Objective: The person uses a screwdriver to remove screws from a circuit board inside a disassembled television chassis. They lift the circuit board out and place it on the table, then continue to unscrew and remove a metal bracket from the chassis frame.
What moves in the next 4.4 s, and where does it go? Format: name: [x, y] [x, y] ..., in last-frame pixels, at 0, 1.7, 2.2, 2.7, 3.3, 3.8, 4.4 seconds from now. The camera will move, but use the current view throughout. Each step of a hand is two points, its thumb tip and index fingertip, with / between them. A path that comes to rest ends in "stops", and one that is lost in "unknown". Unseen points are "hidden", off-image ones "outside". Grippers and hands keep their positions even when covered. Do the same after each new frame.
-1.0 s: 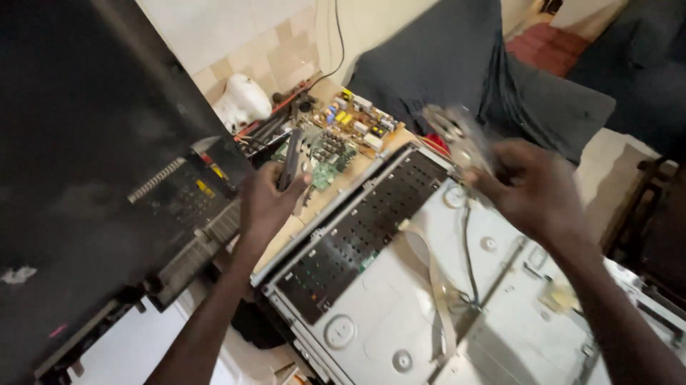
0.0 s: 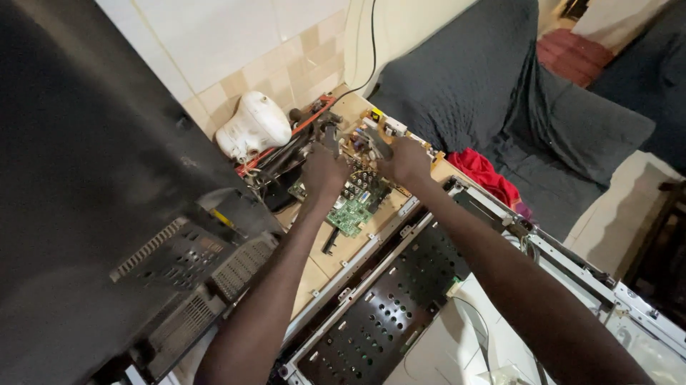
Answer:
right hand: [378, 161]/[391, 164] outside outside outside outside outside outside

